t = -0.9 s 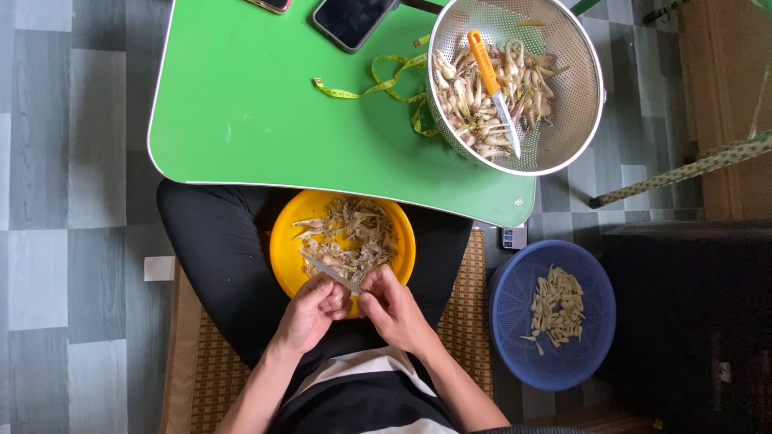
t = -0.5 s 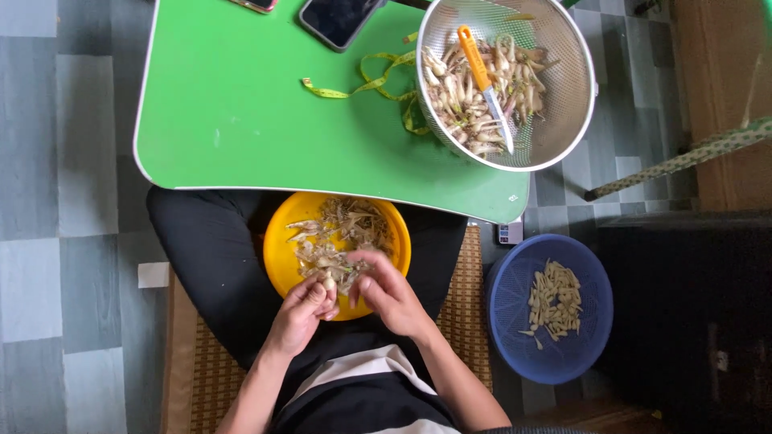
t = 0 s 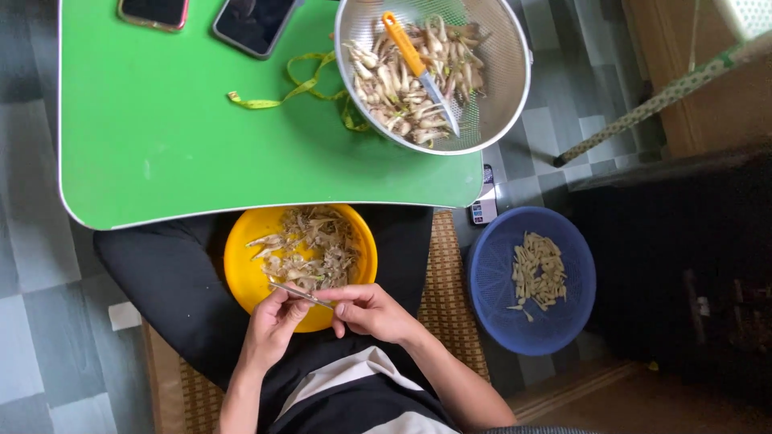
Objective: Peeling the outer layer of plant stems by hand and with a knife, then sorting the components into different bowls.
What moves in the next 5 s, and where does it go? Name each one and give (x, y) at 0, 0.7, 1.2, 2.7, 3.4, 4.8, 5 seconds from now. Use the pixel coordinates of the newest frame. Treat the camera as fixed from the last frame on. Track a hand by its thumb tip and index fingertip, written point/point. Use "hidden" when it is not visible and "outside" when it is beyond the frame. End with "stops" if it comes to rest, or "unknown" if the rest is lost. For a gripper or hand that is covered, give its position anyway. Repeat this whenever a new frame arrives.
small knife with yellow handle and grey blade: (316, 300) (341, 272) (346, 265) (327, 264) (334, 253) (359, 262) (371, 263)
small white plant stem bulb: (296, 295) (323, 295) (302, 304) (306, 296) (295, 295) (319, 273) (318, 271)
left hand: (307, 303)/(312, 300) (327, 297)/(325, 292) (317, 302)/(309, 304) (306, 297)/(310, 287) (299, 299)/(300, 290) (314, 278)/(318, 282) (300, 269)/(303, 273)
right hand: (337, 308)/(316, 293) (356, 282)/(340, 264) (319, 294)/(315, 291) (305, 290)/(306, 296) (320, 275)/(308, 264) (330, 272)/(334, 285) (337, 265)/(336, 276)

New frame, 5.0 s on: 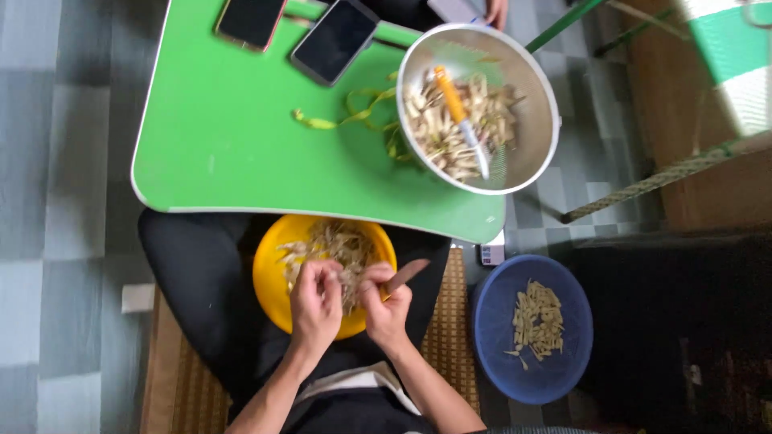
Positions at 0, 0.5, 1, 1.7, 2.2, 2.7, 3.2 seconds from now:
small knife with yellow handle and grey blade: (398, 280) (407, 263) (390, 288) (409, 280) (389, 267) (385, 254) (377, 264)
left hand: (329, 275)/(331, 279) (352, 291)/(350, 280) (324, 275)/(330, 287) (318, 273)/(318, 276) (347, 296)/(343, 289) (338, 293)/(345, 288) (336, 295)/(330, 301)
right hand: (366, 277)/(364, 287) (376, 270)/(368, 275) (350, 289)/(351, 290) (366, 283)/(365, 282) (353, 280)/(350, 282) (354, 274)/(350, 278) (346, 282)/(344, 286)

